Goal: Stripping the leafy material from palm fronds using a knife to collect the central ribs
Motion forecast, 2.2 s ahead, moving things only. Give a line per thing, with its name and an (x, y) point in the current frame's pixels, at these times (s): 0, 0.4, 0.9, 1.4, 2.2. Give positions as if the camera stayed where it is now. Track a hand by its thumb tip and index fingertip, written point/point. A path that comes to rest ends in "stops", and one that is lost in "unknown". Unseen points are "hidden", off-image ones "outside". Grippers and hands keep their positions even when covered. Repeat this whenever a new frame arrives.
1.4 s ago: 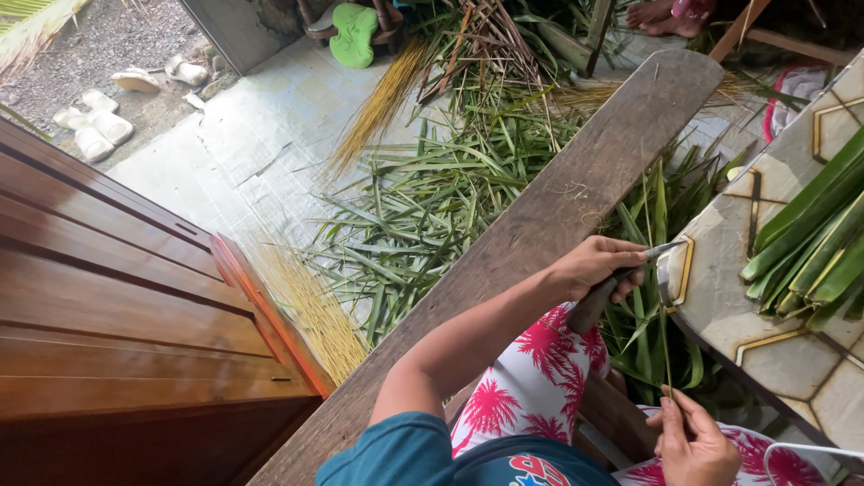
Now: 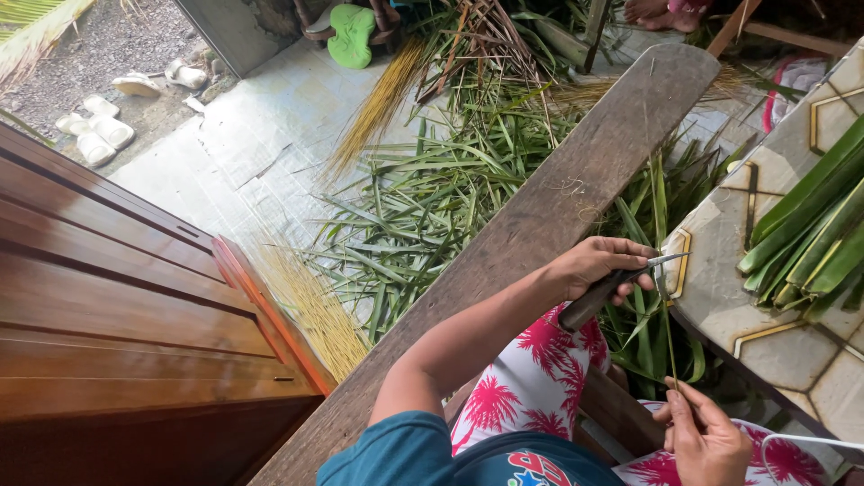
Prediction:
right hand: (674, 391)/(672, 377) (672, 391)/(669, 375) (669, 389)/(663, 372) (661, 396)/(654, 376) (684, 399)/(672, 384)

